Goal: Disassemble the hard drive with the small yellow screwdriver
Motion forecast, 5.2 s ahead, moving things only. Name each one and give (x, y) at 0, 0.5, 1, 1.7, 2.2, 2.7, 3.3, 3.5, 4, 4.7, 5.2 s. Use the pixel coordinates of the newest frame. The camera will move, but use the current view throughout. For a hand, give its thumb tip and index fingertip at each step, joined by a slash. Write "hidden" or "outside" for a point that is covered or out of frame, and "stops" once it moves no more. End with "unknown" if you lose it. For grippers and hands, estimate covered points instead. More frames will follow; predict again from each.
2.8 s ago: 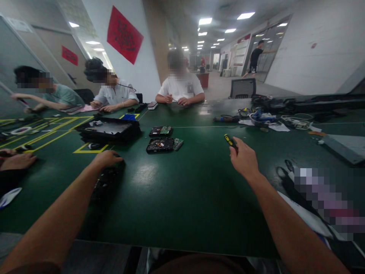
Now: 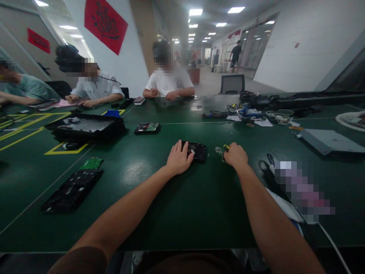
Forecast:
small yellow and black screwdriver: (227, 148) (229, 149) (232, 147) (232, 149) (227, 139) (209, 154) (210, 155) (210, 155) (209, 155) (210, 153) (205, 153)
black hard drive: (194, 151) (201, 151) (192, 151) (190, 148) stops
green circuit board with chips: (220, 152) (221, 152) (223, 155) (224, 151) (214, 141) (191, 151) (192, 152) (192, 151) (192, 151) (194, 149) (190, 144)
left hand: (193, 153)/(188, 142) (202, 151)/(196, 141) (187, 154)/(178, 143) (181, 151)/(181, 152) (179, 149)/(178, 153) (193, 159)/(186, 151) (188, 158)/(185, 152) (188, 158)/(187, 154) (188, 158)/(187, 153) (193, 158)/(193, 155) (182, 147)/(183, 146)
right hand: (225, 151)/(230, 147) (224, 150)/(230, 149) (230, 149)/(233, 148) (225, 156)/(233, 151) (218, 141)/(220, 138) (199, 152)/(203, 150) (199, 154)/(199, 154) (199, 154)/(199, 154) (199, 152)/(199, 154) (200, 150)/(201, 154) (194, 153)/(195, 152)

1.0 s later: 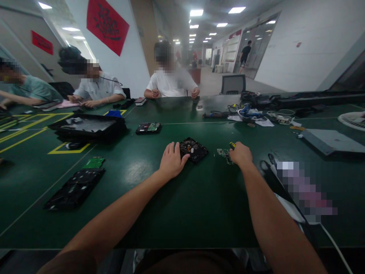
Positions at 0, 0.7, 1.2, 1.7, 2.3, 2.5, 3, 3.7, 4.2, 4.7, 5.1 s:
small yellow and black screwdriver: (233, 146) (234, 149) (228, 139) (210, 154) (211, 154) (211, 154) (210, 154) (211, 153) (206, 153) (205, 154) (208, 152)
green circuit board with chips: (224, 155) (225, 150) (215, 141) (193, 151) (193, 151) (194, 151) (193, 150) (195, 148) (191, 143) (192, 146) (190, 148)
left hand: (188, 154)/(179, 142) (182, 150)/(182, 151) (180, 148)/(179, 153) (194, 159)/(187, 151) (190, 158)/(186, 151) (190, 157)/(188, 154) (189, 157)/(188, 153) (195, 157)/(194, 154) (183, 146)/(184, 146) (191, 153)/(189, 153) (188, 149)/(187, 149)
right hand: (231, 149)/(234, 147) (226, 155)/(235, 150) (219, 140)/(221, 137) (200, 152)/(204, 149) (200, 154)/(200, 154) (200, 153)/(200, 153) (200, 152)/(200, 153) (201, 150)/(203, 154) (195, 153)/(196, 151) (192, 155)/(197, 153) (196, 150)/(198, 149)

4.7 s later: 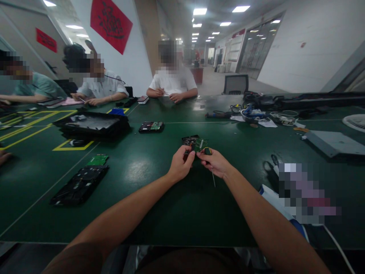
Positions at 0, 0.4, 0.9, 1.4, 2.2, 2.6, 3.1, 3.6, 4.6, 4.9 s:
small yellow and black screwdriver: (209, 154) (211, 152) (216, 152) (213, 149) (205, 156) (214, 150) (221, 153) (224, 149) stops
green circuit board with chips: (197, 145) (195, 148) (197, 147) (195, 150) (195, 152) (199, 152) (196, 151) (193, 150) (200, 153) (199, 153)
left hand: (195, 152)/(193, 153) (192, 149)/(190, 149) (185, 152)/(181, 148) (188, 161)/(189, 149) (192, 163)/(193, 152) (193, 161)/(194, 152) (208, 155)/(206, 150) (206, 163)/(209, 153) (197, 158)/(199, 152) (197, 158)/(199, 152)
right hand: (196, 154)/(200, 152) (200, 150)/(201, 149) (203, 150)/(209, 147) (203, 148)/(206, 145) (206, 159)/(204, 149) (212, 149)/(213, 147) (215, 155)/(218, 151) (218, 149)/(220, 150) (221, 151)/(219, 152) (218, 153)/(218, 152)

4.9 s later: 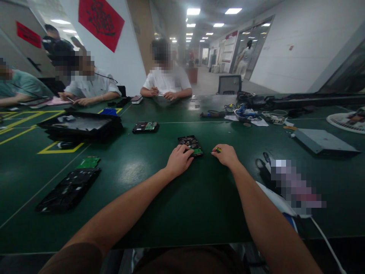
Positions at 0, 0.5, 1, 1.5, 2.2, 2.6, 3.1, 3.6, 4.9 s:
right hand: (212, 152)/(213, 151) (212, 151)/(212, 151) (216, 149)/(215, 148) (218, 148)/(215, 147) (217, 148)/(216, 147) (213, 151)/(212, 151) (219, 150)/(220, 150) (217, 146)/(219, 148) (215, 149)/(215, 149)

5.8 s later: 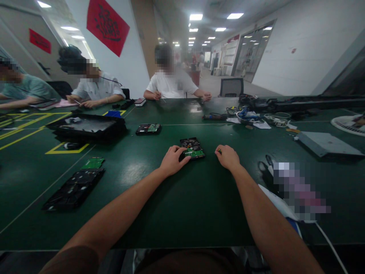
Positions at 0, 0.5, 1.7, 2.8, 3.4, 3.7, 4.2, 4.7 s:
small yellow and black screwdriver: (220, 152) (219, 152) (198, 158) (196, 159) (200, 160) stops
left hand: (189, 157)/(188, 148) (191, 160)/(187, 149) (191, 158)/(192, 154) (189, 153)/(189, 155) (190, 146)/(191, 146) (189, 150)/(189, 150) (190, 150)/(190, 153) (191, 151)/(190, 154)
right hand: (217, 151)/(216, 151) (216, 151)/(217, 151) (195, 157)/(192, 156) (195, 157)/(192, 156) (194, 160)/(194, 156) (194, 163)/(192, 159) stops

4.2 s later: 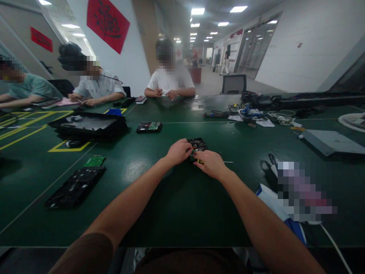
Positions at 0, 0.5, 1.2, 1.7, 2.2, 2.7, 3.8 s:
small yellow and black screwdriver: (201, 161) (200, 161) (200, 161) (201, 161) (201, 161) (201, 159) (173, 143)
left hand: (191, 149)/(191, 151) (192, 150)/(191, 152) (191, 148)/(190, 150) (191, 151)/(189, 154) (192, 156)/(190, 155) (188, 152)/(188, 153) (180, 139)/(178, 137)
right hand: (195, 162)/(193, 157) (195, 162)/(193, 157) (195, 162)/(193, 157) (195, 162)/(193, 158) (195, 161)/(194, 157) (196, 160)/(196, 156) (208, 145)/(214, 138)

